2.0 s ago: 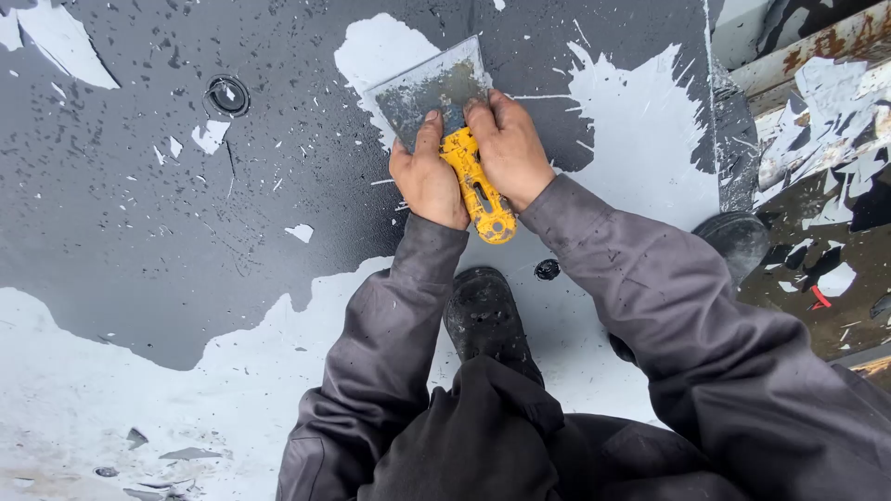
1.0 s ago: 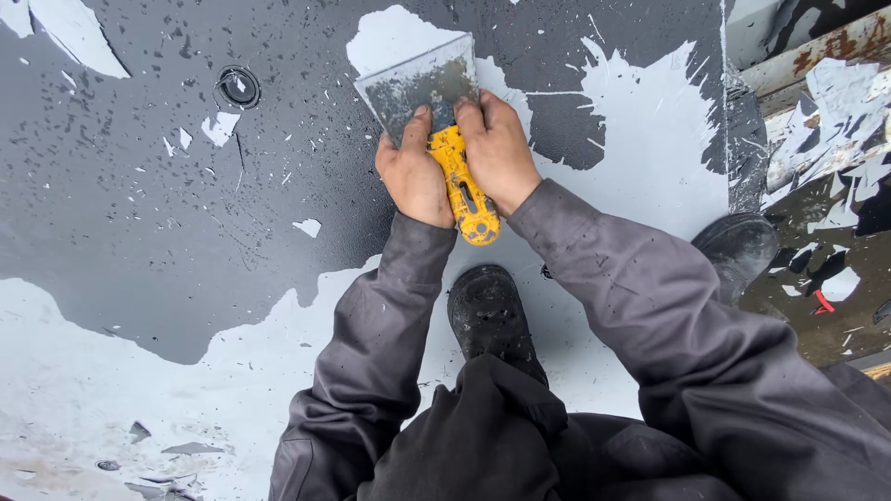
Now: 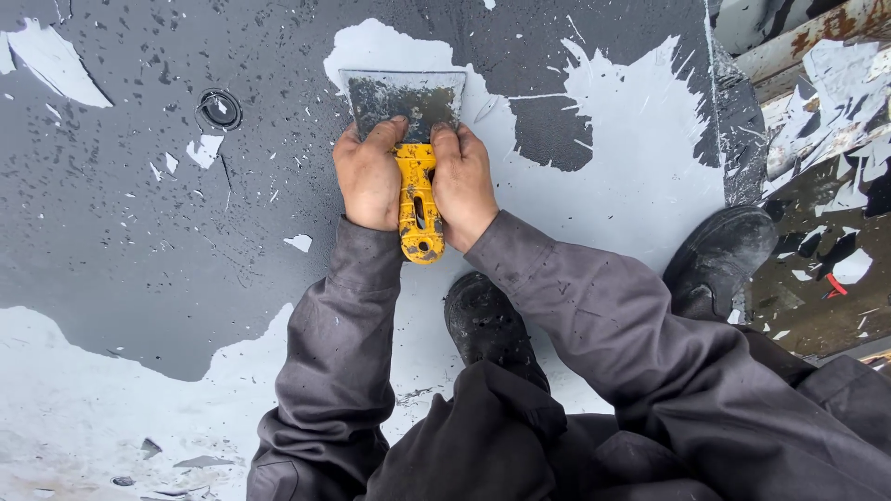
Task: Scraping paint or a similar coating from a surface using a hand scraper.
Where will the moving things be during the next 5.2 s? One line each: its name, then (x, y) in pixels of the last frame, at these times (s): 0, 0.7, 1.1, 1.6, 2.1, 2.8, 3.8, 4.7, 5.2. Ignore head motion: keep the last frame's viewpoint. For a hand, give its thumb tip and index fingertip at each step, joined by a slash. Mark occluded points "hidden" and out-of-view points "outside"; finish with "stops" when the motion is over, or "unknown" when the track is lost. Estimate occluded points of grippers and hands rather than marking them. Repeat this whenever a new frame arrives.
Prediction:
yellow-handled metal scraper: (414, 152) (432, 80) (425, 149) (446, 68) (453, 146) (471, 223) (468, 266) (488, 208) (474, 222)
left hand: (392, 124)/(392, 116) (406, 46)/(404, 37) (404, 120)/(403, 103) (417, 27)/(412, 20) (420, 107)/(427, 101) (437, 198)/(445, 216) (407, 255)/(420, 250) (377, 271)/(376, 264) (382, 271)/(381, 268)
right hand: (441, 129)/(426, 129) (453, 41)/(442, 51) (448, 121)/(430, 122) (467, 32)/(453, 36) (476, 119)/(461, 117) (471, 231)/(464, 238) (475, 273)/(473, 288) (489, 242)/(493, 232) (472, 251)/(475, 239)

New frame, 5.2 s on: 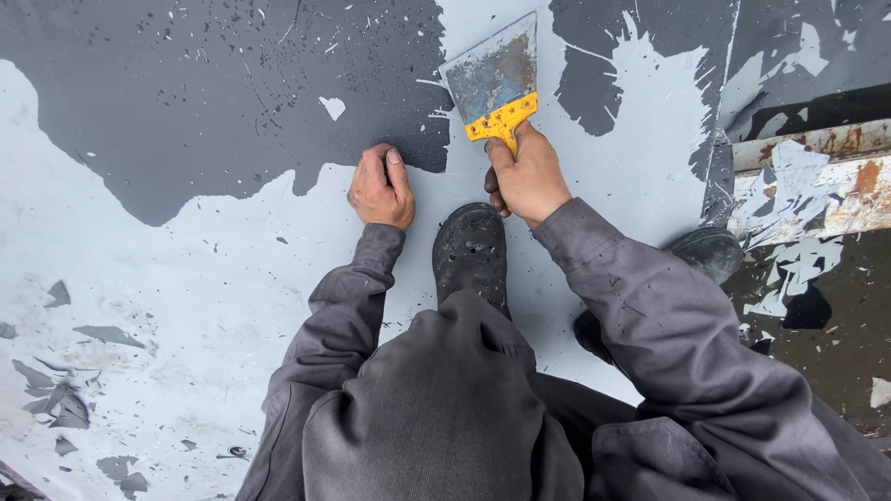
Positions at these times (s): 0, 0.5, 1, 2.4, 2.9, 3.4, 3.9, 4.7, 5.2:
yellow-handled metal scraper: (501, 117) (459, 108) (466, 22) (476, 93) (519, 11) (489, 62) (544, 39) (548, 7) (487, 108)
left hand: (392, 153)/(390, 153) (389, 163)/(391, 157) (308, 268)/(312, 258) (448, 58)/(462, 72) outside (471, 22)/(477, 46) outside/(540, 14) outside (494, 59)/(487, 67)
right hand: (492, 142)/(494, 138) (460, 127)/(455, 133) (492, 21)/(472, 33) (469, 103)/(456, 115) (513, 16)/(496, 32) (482, 61)/(463, 77) (542, 43)/(521, 56) outside/(517, 8) (488, 103)/(451, 108)

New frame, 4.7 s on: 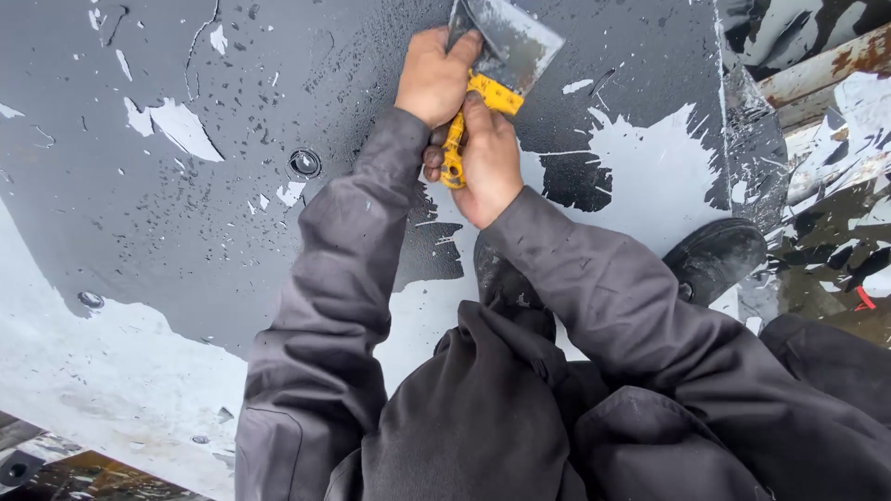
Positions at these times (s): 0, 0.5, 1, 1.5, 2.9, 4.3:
yellow-handled metal scraper: (486, 89) (456, 206) (445, 163) (585, 68) (475, 206) (462, 181)
left hand: (477, 35)/(475, 51) (447, 161)/(446, 161) (453, 114)/(447, 119) outside/(568, 20) (454, 170)/(465, 174) (430, 163)/(439, 160)
right hand: (475, 93)/(450, 115) (455, 205)/(421, 219) (435, 171)/(400, 179) (580, 73)/(539, 99) (475, 218)/(457, 239) (467, 188)/(459, 221)

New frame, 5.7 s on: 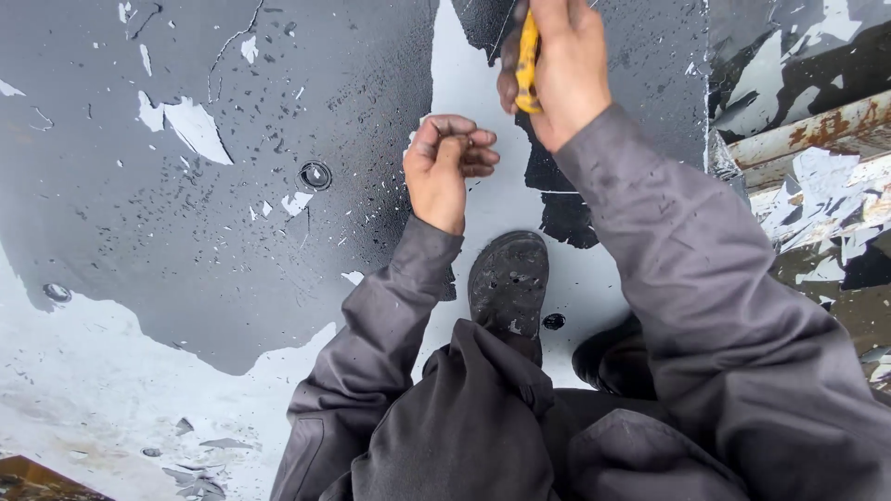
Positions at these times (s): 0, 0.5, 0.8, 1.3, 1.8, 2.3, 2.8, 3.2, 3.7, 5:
yellow-handled metal scraper: (529, 35) (475, 141) (487, 18) (519, 167) (505, 103) (403, 108) (467, 106) (499, 129) (517, 117) (483, 85)
left hand: (457, 129)/(467, 129) (446, 120)/(453, 152) outside/(466, 32) (470, 180)/(487, 185) (456, 127)/(473, 143) (489, 193)/(480, 184) (494, 198)/(486, 186) (504, 193)/(491, 193) (515, 194)/(500, 190) (515, 191)/(499, 189)
right hand: outside/(524, 21) (474, 150)/(460, 166) (487, 13)/(472, 44) (524, 189)/(519, 202) (511, 119)/(527, 140) (397, 118)/(411, 140) (476, 118)/(469, 142) (501, 154)/(519, 167) (514, 147)/(525, 162) (477, 118)/(492, 132)

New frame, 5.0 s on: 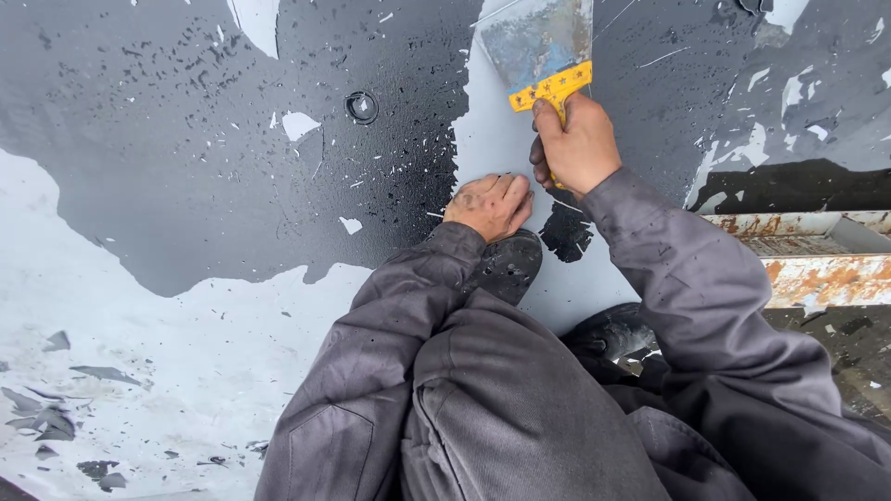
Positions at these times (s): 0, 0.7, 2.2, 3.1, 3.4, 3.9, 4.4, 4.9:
yellow-handled metal scraper: (551, 86) (560, 102) (487, 92) (492, 129) (503, 114) (575, 108) (546, 121) (486, 184)
left hand: (529, 194)/(516, 188) (526, 202)/(513, 190) (526, 202)/(514, 184) (506, 193)/(498, 177) (495, 194)/(488, 172) (493, 190)/(490, 167) (504, 185)/(492, 179) (487, 142)/(477, 146)
right hand: (536, 112)/(540, 131) (539, 120)/(542, 134) (486, 110)/(498, 119) (497, 140)/(475, 168) (519, 114)/(495, 140) (569, 119)/(541, 142) (551, 127)/(529, 151) (492, 189)/(466, 206)

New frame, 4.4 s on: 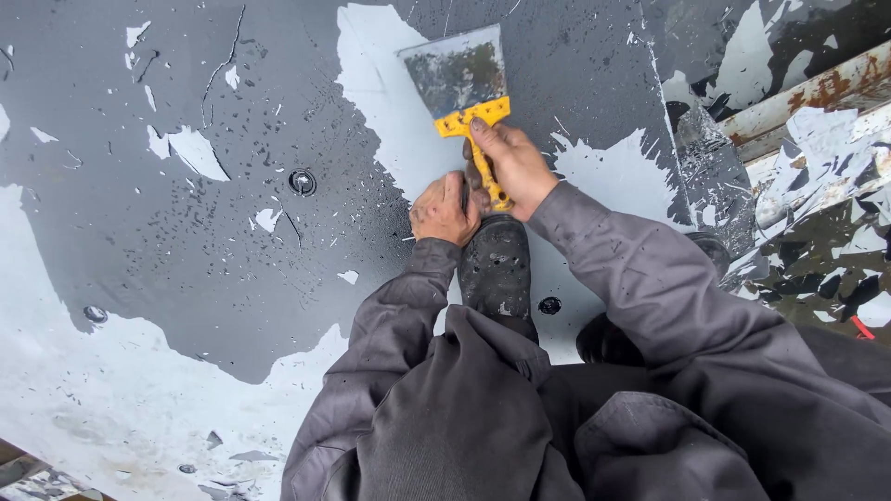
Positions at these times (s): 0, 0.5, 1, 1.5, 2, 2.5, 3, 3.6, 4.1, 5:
yellow-handled metal scraper: (472, 117) (448, 198) (476, 65) (507, 136) (534, 115) (339, 67) (448, 136) (432, 225) (481, 203) (458, 218)
left hand: (473, 187)/(459, 187) (434, 159)/(432, 163) (451, 22)/(456, 33) (486, 98)/(494, 95) (497, 129)/(466, 105) unknown
right hand: (478, 122)/(472, 151) (451, 203)/(434, 228) (480, 64)/(466, 105) (498, 176)/(492, 171) (549, 120)/(529, 120) (322, 90)/(347, 72) (449, 134)/(448, 122) (434, 204)/(429, 202) (498, 179)/(494, 182) (461, 187)/(450, 188)

